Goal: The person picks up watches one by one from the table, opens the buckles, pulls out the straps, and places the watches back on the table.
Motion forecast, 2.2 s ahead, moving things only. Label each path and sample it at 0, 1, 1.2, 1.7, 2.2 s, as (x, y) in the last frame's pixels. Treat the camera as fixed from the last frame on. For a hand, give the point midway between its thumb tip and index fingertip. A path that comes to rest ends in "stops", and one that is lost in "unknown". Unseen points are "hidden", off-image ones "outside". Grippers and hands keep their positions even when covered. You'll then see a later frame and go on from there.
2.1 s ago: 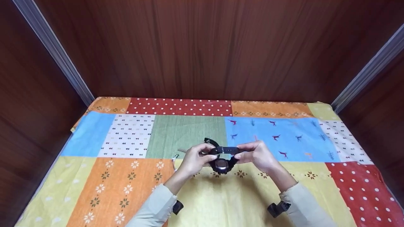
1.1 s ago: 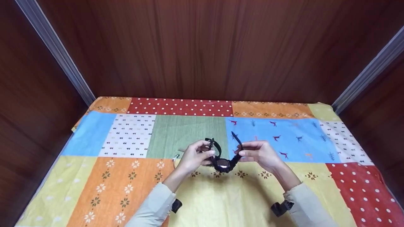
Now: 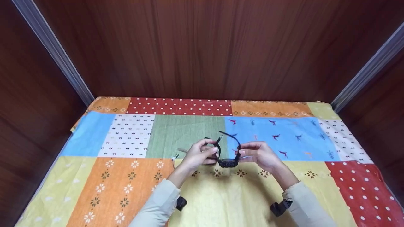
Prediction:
chunky black wristwatch: (228, 161) (237, 158) stops
left hand: (220, 144) (231, 140) (232, 143) (231, 146) (231, 147)
right hand: (242, 148) (249, 148) (249, 150) stops

